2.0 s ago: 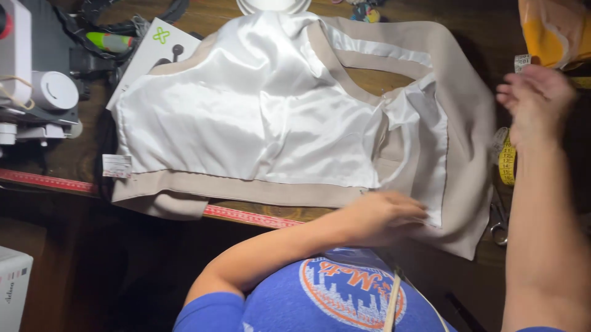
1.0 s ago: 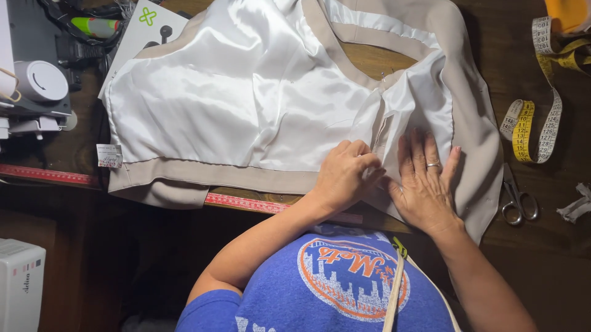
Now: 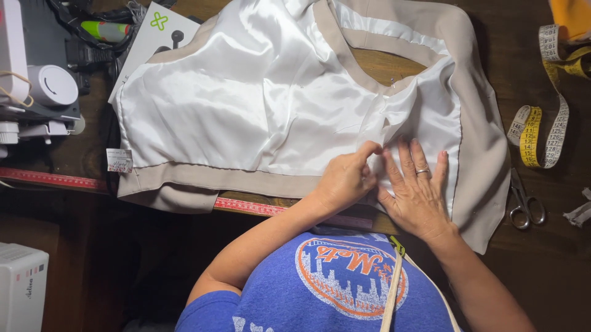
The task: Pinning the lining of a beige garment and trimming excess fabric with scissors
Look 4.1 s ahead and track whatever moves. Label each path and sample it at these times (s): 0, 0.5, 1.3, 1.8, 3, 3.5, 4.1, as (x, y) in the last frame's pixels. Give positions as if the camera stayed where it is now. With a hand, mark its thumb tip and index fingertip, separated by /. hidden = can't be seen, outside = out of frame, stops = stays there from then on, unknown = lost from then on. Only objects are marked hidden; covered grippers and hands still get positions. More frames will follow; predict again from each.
left hand: (373, 178)/(378, 153) (412, 157)/(416, 130) (392, 125)/(400, 112) (384, 88)/(387, 77) (396, 115)/(408, 36) (382, 107)/(388, 100) (397, 111)/(396, 97)
right hand: (377, 187)/(383, 149) (377, 196)/(388, 169) (423, 117)/(436, 92) (457, 44)/(455, 35) (421, 105)/(430, 71) (422, 108)/(414, 101) (418, 96)/(413, 85)

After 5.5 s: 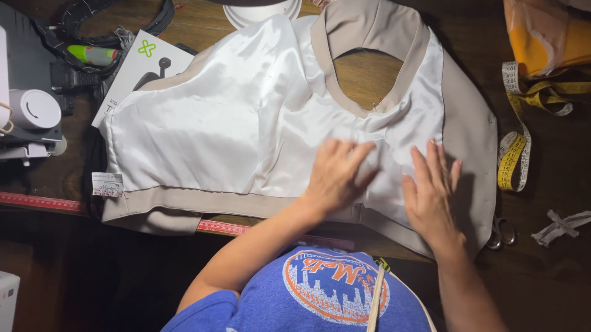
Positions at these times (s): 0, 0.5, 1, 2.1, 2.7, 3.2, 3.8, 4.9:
left hand: (379, 168)/(375, 144) (380, 205)/(388, 189) (366, 201)/(374, 179) (356, 192)/(347, 189) (360, 155)/(362, 128) (366, 151)/(365, 128) (363, 148)/(367, 145) (374, 129)/(376, 119)
right hand: (405, 177)/(413, 148) (395, 204)/(413, 178) (381, 208)/(394, 175) (367, 207)/(369, 177) (363, 211)/(363, 182) (370, 172)/(370, 146) (389, 132)/(384, 122) (391, 118)/(386, 115)

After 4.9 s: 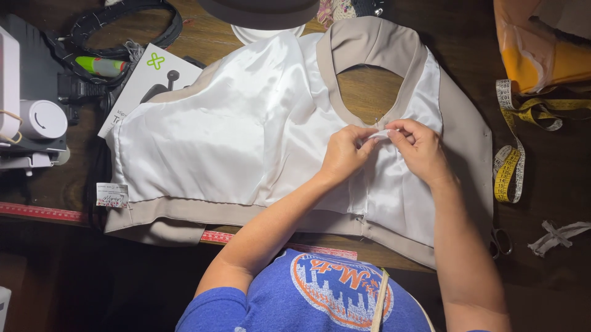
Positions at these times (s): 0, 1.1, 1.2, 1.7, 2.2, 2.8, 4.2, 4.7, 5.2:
left hand: (375, 142)/(378, 132) (382, 152)/(381, 151) (381, 152)/(381, 150) (383, 141)/(382, 135) (384, 150)/(379, 137) (370, 142)/(368, 134) (388, 153)/(387, 142) (393, 159)/(397, 141) (402, 189)/(401, 153)
right hand: (392, 131)/(388, 128) (401, 133)/(397, 125) (401, 133)/(398, 125) (401, 126)/(398, 123) (405, 120)/(407, 110) (455, 121)/(451, 101) (406, 143)/(411, 131) (404, 146)/(405, 138) (348, 277)/(355, 294)

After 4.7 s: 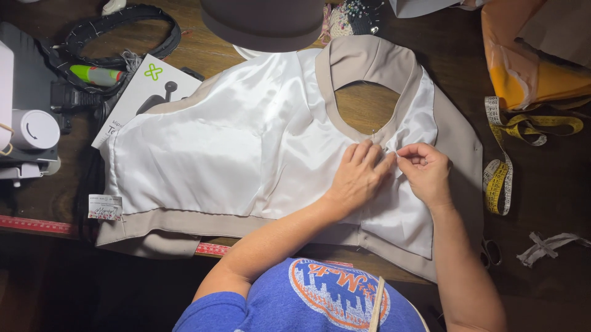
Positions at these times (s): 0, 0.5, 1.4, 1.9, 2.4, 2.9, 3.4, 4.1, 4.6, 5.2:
beige garment with white satin lining: (295, 159) (302, 161) (317, 166) (325, 167) (324, 181) (323, 184) (325, 184) (325, 183) (327, 177) (330, 171)
small yellow-green thread snips: hidden hidden (383, 161) (386, 165) (391, 160) (391, 160) (391, 160) (393, 161) (392, 162) (392, 172)
left hand: (390, 173)/(393, 155) (399, 203)/(398, 167) (396, 207)/(407, 183) (401, 206)/(402, 182) (359, 191)/(360, 175) (353, 193)/(354, 180) (352, 195)/(353, 185) (350, 197)/(350, 189) (382, 210)/(379, 202) (397, 210)/(393, 206)
right hand: (399, 160)/(401, 152) (346, 290)/(353, 308) (384, 158)/(382, 175) (386, 160)/(382, 182) (393, 161)/(379, 174) (393, 162)/(379, 175) (395, 161)/(381, 173) (395, 162)/(380, 174) stops

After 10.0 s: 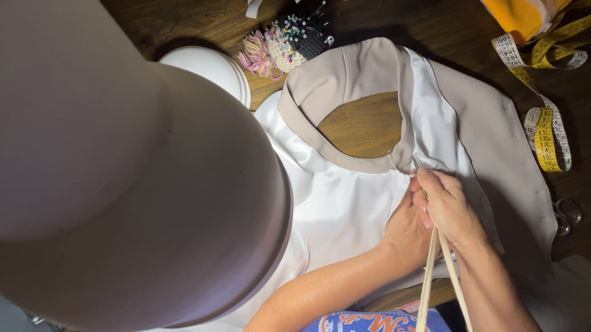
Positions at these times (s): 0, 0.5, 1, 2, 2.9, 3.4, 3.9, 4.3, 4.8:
beige garment with white satin lining: (349, 206) (348, 205) (340, 203) (334, 201) (325, 227) (324, 224) (316, 223) stops
left hand: (447, 233)/(440, 220) (450, 230)/(444, 215) (452, 233)/(453, 212) (430, 215)/(453, 194) (409, 198)/(406, 174) (419, 187)/(417, 191) (399, 179)/(398, 170) (393, 168)/(388, 171) (391, 177)/(380, 179)
right hand: (422, 171)/(411, 188) (424, 168)/(412, 185) (423, 169)/(410, 185) (460, 261)/(456, 286) (413, 173)/(407, 165) (423, 153)/(411, 150) (408, 145)/(404, 144) (405, 150)/(405, 144) (406, 141)/(408, 134)

